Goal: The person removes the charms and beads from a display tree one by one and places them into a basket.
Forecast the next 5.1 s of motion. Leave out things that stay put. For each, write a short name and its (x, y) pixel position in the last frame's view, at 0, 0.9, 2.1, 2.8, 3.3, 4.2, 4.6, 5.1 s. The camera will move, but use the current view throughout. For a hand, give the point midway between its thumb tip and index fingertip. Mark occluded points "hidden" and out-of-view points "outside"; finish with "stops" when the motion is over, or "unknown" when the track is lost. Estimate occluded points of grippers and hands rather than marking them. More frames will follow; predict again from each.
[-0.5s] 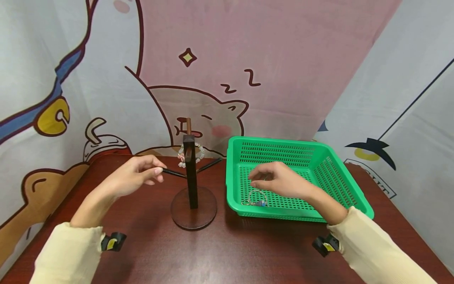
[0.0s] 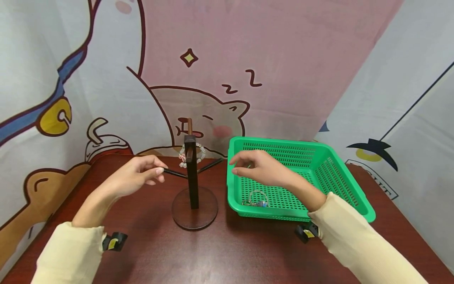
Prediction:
left hand: (169, 171) (169, 171) (173, 160) (170, 156) (174, 159) (172, 154) (161, 144) (160, 140)
right hand: (236, 170) (223, 164) (222, 179) (222, 178) (222, 178) (222, 183) stops

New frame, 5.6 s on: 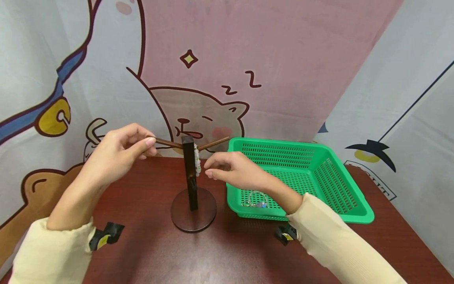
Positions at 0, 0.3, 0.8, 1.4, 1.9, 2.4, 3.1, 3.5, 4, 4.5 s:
white beaded charm bracelet: (197, 160) (198, 160) (198, 161) (202, 157) (208, 154) (218, 150) (229, 146) (239, 154) (251, 160) (267, 178)
right hand: (210, 175) (204, 169) (202, 167) (211, 165) (223, 165) (234, 161) (244, 154) (254, 154) (265, 159) (278, 176)

